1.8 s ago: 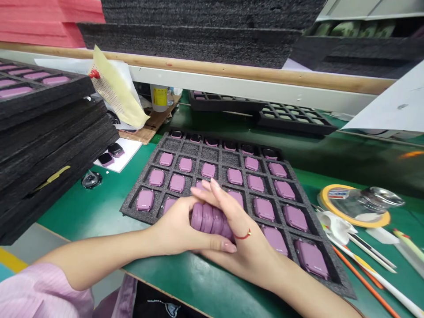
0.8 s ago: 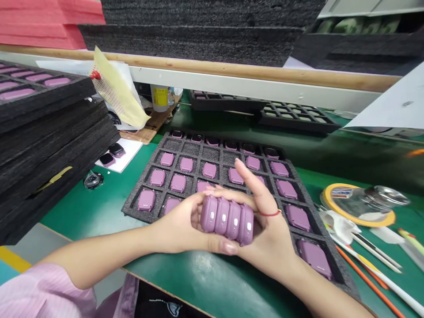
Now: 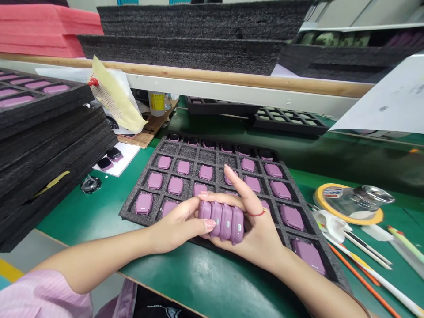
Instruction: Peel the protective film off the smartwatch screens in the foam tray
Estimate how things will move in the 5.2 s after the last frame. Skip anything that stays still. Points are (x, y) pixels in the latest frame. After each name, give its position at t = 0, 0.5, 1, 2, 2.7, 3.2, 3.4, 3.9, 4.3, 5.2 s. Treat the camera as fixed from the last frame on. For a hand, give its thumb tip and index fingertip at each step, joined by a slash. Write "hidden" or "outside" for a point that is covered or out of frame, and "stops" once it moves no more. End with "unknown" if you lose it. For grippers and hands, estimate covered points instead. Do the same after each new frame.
purple smartwatch: (237, 224) (230, 230) (225, 221) (230, 225) (212, 219) (216, 214) (213, 212) (210, 212) stops
purple smartwatch: (226, 222) (219, 223) (215, 218) (219, 224) (204, 212) (201, 213) (196, 210) (195, 210) (198, 210) (193, 205)
purple smartwatch: (216, 218) (209, 218) (204, 217) (208, 223) (196, 209) (192, 210) (188, 208) (188, 207) (189, 208) (186, 205)
purple smartwatch: (205, 214) (199, 215) (193, 217) (197, 226) (188, 207) (185, 206) (181, 203) (181, 203) (181, 205) (180, 201)
clear protective film: hidden hidden hidden hidden hidden (235, 201) (218, 173) (217, 171) hidden hidden
left hand: (224, 224)/(221, 213) (227, 233)/(224, 205) (230, 243)/(225, 206) (223, 234)/(235, 209) (225, 223)/(226, 209) (207, 203)/(224, 204) (202, 201)/(222, 203) (197, 190)/(221, 202) (198, 192)/(217, 197) (202, 188)/(208, 196)
right hand: (201, 230)/(224, 168) (200, 235)/(220, 176) (219, 240)/(241, 166) (194, 233)/(208, 174) (198, 227)/(201, 180) (244, 197)/(248, 204) (212, 230)/(222, 188) (215, 223)/(221, 180) unknown

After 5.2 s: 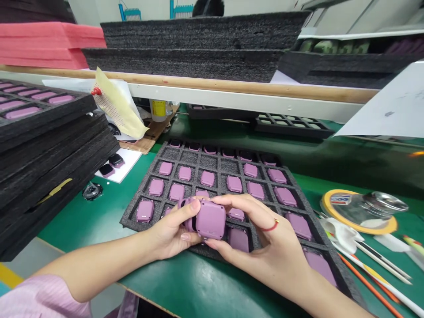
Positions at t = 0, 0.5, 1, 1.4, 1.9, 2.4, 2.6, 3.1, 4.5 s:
purple smartwatch: (211, 220) (232, 162) (224, 166) stops
purple smartwatch: (194, 215) (199, 209) (201, 220) (198, 218) (197, 222) (198, 222) (198, 222) (195, 229) (201, 162)
purple smartwatch: (187, 215) (189, 209) (190, 218) (189, 219) (187, 222) (187, 223) (188, 224) (188, 222) (198, 212)
purple smartwatch: (181, 210) (181, 207) (183, 220) (182, 221) (180, 223) (180, 226) (180, 227) (181, 218) (183, 216)
clear protective film: hidden hidden hidden (202, 217) (222, 180) (232, 207) (205, 228) hidden hidden
left hand: (203, 198)/(210, 205) (206, 198)/(206, 198) (200, 194)/(214, 212) (201, 193)/(210, 213) (198, 193)/(218, 216) (200, 195)/(219, 216) (200, 196)/(221, 217) (205, 201)/(212, 231) (198, 188)/(213, 207)
right hand: (212, 231)/(213, 201) (228, 170)/(229, 157) (210, 215)/(213, 192) (202, 227)/(206, 225) (235, 199)/(238, 188) (248, 224)/(237, 216) (253, 274)/(211, 246) (198, 241)/(195, 206) (211, 156)/(210, 149)

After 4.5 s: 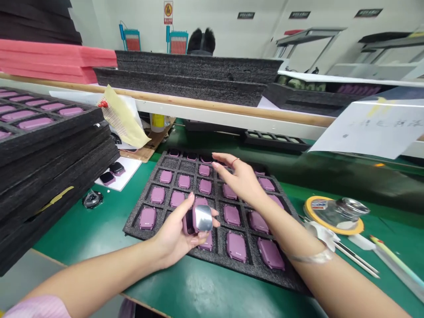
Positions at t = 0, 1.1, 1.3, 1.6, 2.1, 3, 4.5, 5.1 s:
purple smartwatch: (203, 217) (207, 224) (208, 225) (209, 226) (209, 230) (187, 166) stops
purple smartwatch: (189, 222) (196, 227) (196, 226) (193, 228) (193, 229) (197, 248) (210, 222) (209, 228)
clear protective film: (204, 217) (242, 183) (235, 202) (210, 225) hidden hidden hidden hidden
clear protective film: hidden hidden hidden hidden hidden (198, 248) (231, 204) hidden
left hand: (203, 195)/(215, 213) (202, 196)/(222, 216) (203, 198)/(220, 218) (201, 197)/(219, 222) (205, 199)/(213, 232) (205, 198)/(214, 259) (205, 197)/(224, 222) (210, 203)/(214, 231)
right hand: (211, 166)/(209, 160) (254, 196)/(260, 190) (240, 221)/(236, 216) (234, 253)/(209, 244) (206, 243)/(208, 212) (186, 162)/(187, 156) (241, 221)/(236, 219) (206, 246)/(206, 214)

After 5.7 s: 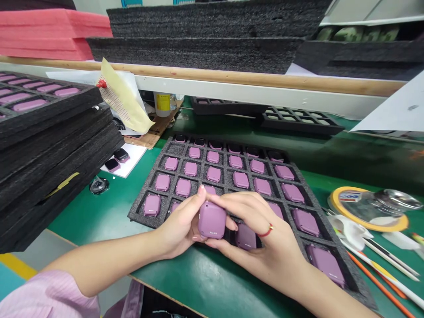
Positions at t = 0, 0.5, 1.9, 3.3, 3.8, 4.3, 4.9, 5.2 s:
purple smartwatch: (212, 220) (180, 150) (173, 148) stops
purple smartwatch: (276, 155) hidden hidden (227, 207) (236, 218) (237, 219) (230, 219) (231, 223)
purple smartwatch: (253, 151) hidden hidden (215, 202) (225, 214) (226, 216) (219, 216) (221, 220)
purple smartwatch: (234, 148) hidden hidden (204, 199) (213, 211) (214, 213) (207, 215) (209, 221)
left hand: (215, 185)/(224, 217) (227, 195)/(219, 220) (234, 207)/(221, 224) (207, 182)/(224, 192) (221, 191)/(228, 199) (220, 190)/(223, 212) (243, 240)/(236, 208) (241, 235)/(244, 210)
right hand: (211, 234)/(213, 202) (178, 153)/(181, 145) (249, 140)/(249, 136) (207, 213)/(203, 179) (201, 226)/(205, 183) (203, 226)/(218, 164) (233, 231)/(224, 165) (227, 214)/(206, 171)

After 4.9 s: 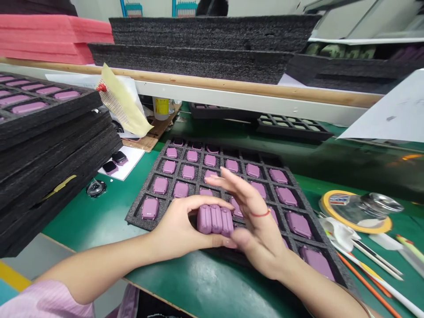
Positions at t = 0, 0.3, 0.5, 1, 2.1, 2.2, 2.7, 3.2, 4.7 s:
purple smartwatch: (227, 222) (228, 226) (233, 222) (235, 220) (228, 222) (228, 222) (231, 229) (237, 222) (210, 217)
purple smartwatch: (216, 219) (218, 223) (222, 221) (224, 216) (215, 218) (215, 219) (218, 226) (222, 218) (192, 219)
purple smartwatch: (204, 218) (206, 224) (209, 223) (211, 214) (204, 218) (203, 219) (205, 227) (210, 215) (184, 221)
left hand: (239, 242)/(232, 211) (237, 237)/(240, 213) (234, 239)/(239, 203) (240, 241)/(235, 217) (235, 245)/(231, 211) (233, 247)/(233, 208) (233, 241)/(240, 215) (237, 269)/(209, 166) (205, 189)/(230, 203)
right hand: (230, 233)/(221, 169) (224, 217)/(204, 175) (201, 235)/(212, 167) (207, 234)/(228, 165) (203, 253)/(220, 188) (218, 263)/(235, 180) (239, 208)/(213, 169) (202, 232)/(229, 162) (269, 185)/(285, 176)

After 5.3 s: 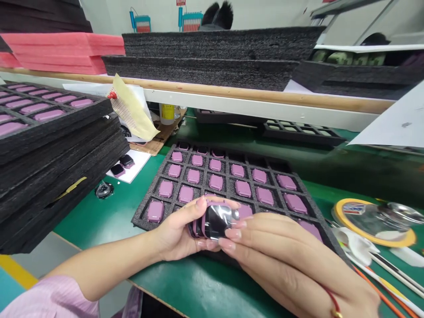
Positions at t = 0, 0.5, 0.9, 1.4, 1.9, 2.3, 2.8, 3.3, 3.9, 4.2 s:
purple smartwatch: (219, 221) (220, 230) (218, 221) (214, 218) (227, 173) (235, 154) (233, 157) stops
purple smartwatch: (201, 223) (204, 215) (198, 221) (196, 220) (203, 217) (212, 222) (211, 216) (215, 219) stops
purple smartwatch: (193, 226) (196, 214) (191, 224) (189, 224) (194, 219) (197, 225) (196, 226) (200, 224) stops
clear protective film: hidden hidden hidden hidden hidden (213, 222) (212, 216) (260, 190) (233, 197) (219, 220)
left hand: (208, 195)/(235, 207) (216, 204)/(221, 219) (210, 192)/(227, 212) (212, 193)/(224, 211) (218, 202)/(213, 209) (218, 197)/(229, 217) (210, 190)/(218, 216) (211, 188)/(234, 212) (214, 192)/(230, 214) (215, 191)/(233, 214)
right hand: (263, 264)/(230, 243) (209, 236)/(212, 202) (212, 235)/(218, 202) (212, 233)/(212, 197) (222, 176)/(225, 172) (231, 150)/(231, 146) (214, 230)/(219, 231) (270, 185)/(273, 196) (240, 219)/(235, 213) (243, 254)/(219, 238)

